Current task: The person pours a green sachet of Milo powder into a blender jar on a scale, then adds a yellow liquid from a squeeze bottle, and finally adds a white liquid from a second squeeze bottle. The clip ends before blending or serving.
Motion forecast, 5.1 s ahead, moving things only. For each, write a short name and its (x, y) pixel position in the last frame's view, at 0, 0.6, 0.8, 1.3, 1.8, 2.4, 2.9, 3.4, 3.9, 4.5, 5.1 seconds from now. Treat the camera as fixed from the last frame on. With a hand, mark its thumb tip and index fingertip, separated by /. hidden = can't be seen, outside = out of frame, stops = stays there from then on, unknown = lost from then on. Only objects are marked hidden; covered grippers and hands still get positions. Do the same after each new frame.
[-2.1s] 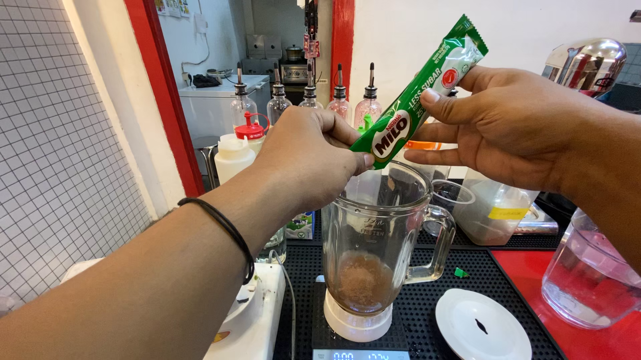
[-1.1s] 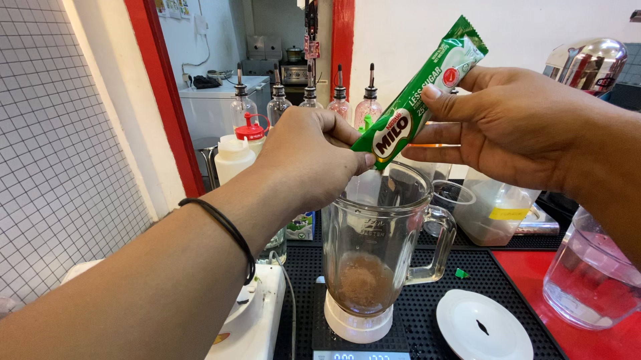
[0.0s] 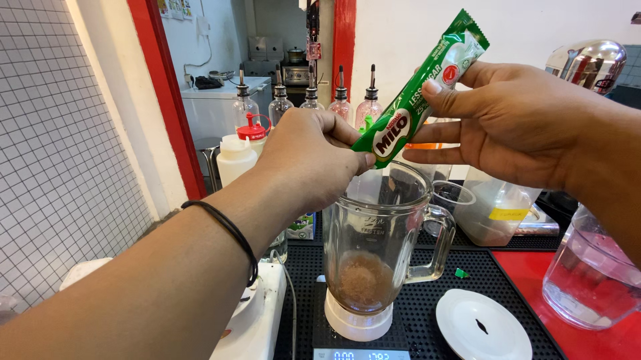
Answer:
right hand: (435, 88)/(425, 92) (426, 77)/(408, 87) (433, 79)/(412, 89) (434, 60)/(404, 80) (427, 58)/(402, 75) (427, 56)/(400, 74) (430, 59)/(403, 80) (432, 61)/(407, 77) (439, 53)/(416, 74) stops

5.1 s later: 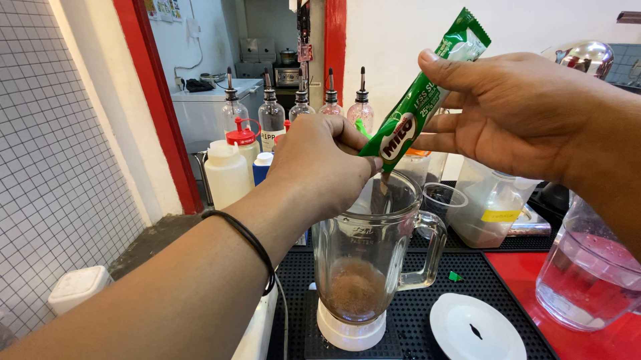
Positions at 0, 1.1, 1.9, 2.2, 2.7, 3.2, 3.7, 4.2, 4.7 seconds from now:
right hand: (429, 56)/(411, 75) (431, 51)/(405, 74) (429, 55)/(404, 78) (428, 54)/(403, 76) (425, 53)/(398, 77) (426, 57)/(403, 80) (422, 46)/(399, 70) (432, 38)/(406, 64) (428, 33)/(398, 61)

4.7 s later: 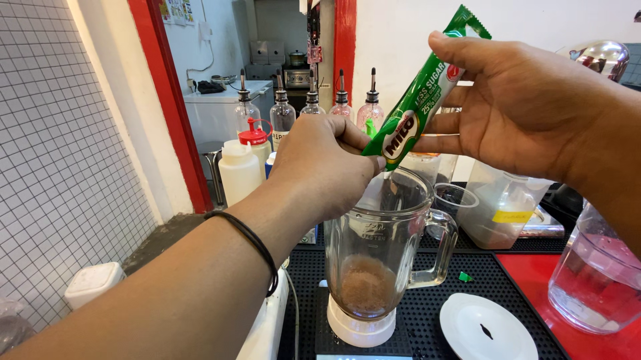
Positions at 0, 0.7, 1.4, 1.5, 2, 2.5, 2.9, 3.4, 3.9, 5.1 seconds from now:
right hand: (434, 37)/(404, 64) (437, 42)/(411, 67) (425, 44)/(397, 68) (425, 44)/(395, 67) (427, 45)/(400, 71) (428, 45)/(398, 71) (426, 41)/(397, 66) (425, 41)/(397, 67) (431, 46)/(404, 70) (419, 42)/(387, 67)

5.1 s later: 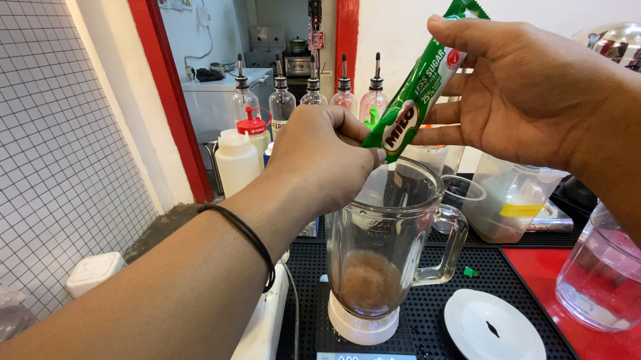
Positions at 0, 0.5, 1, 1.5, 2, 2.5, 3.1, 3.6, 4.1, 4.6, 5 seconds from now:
left hand: (386, 154)/(370, 149) (385, 155)/(367, 150) (380, 163)/(368, 153) (381, 165)/(368, 155) (383, 163)/(369, 155) (381, 170)/(369, 156) (382, 170)/(370, 157) (382, 169)/(370, 155) (382, 162)/(374, 152) (388, 161)/(373, 154) (389, 160)/(374, 152)
right hand: (431, 20)/(396, 49) (430, 23)/(404, 49) (435, 27)/(399, 49) (433, 23)/(397, 49) (435, 34)/(404, 55) (431, 33)/(404, 50) (435, 35)/(398, 54) (442, 27)/(400, 48) (439, 22)/(414, 44) (438, 20)/(412, 50) (440, 17)/(409, 43)

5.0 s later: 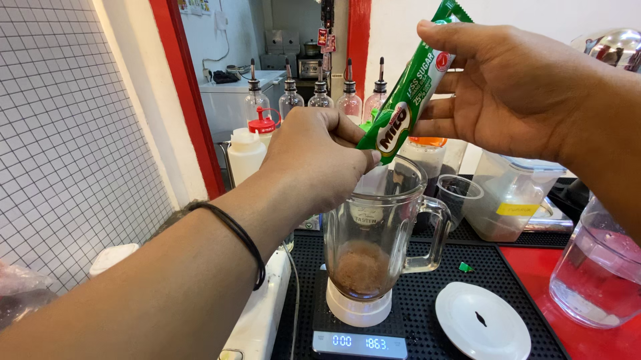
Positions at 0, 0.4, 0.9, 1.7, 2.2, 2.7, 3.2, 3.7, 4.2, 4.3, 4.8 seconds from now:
green Milo sachet: (415, 82) (416, 82) (418, 81) (421, 87) (420, 94) (420, 96) (416, 96) stops
left hand: (379, 158)/(367, 151) (379, 158)/(369, 151) (377, 161)/(367, 146) (382, 168)/(371, 151) (384, 170)/(371, 159) (384, 174)/(370, 161) (378, 174)/(368, 161) stops
right hand: (423, 27)/(399, 51) (424, 27)/(398, 50) (426, 23)/(400, 49) (428, 37)/(419, 58) (422, 43)/(396, 63) (426, 44)/(399, 65) (422, 43)/(398, 62) (421, 45)/(405, 65) (420, 45)/(399, 66) (424, 49)/(399, 70) (428, 45)/(401, 69)

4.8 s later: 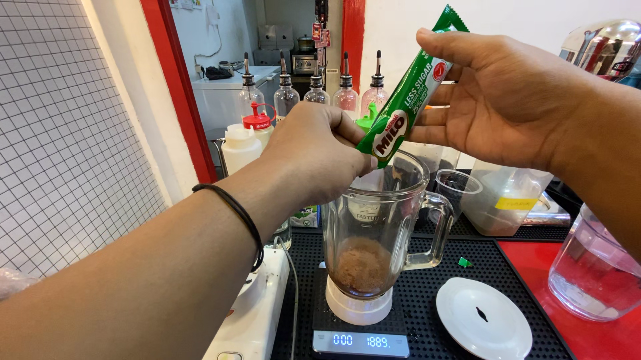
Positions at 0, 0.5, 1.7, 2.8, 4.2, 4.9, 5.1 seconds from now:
right hand: (425, 38)/(398, 64) outside/(404, 78) (487, 20)/(403, 75) (475, 19)/(401, 82) (417, 100)/(406, 101) (408, 102)/(392, 98) (403, 102)/(390, 100)

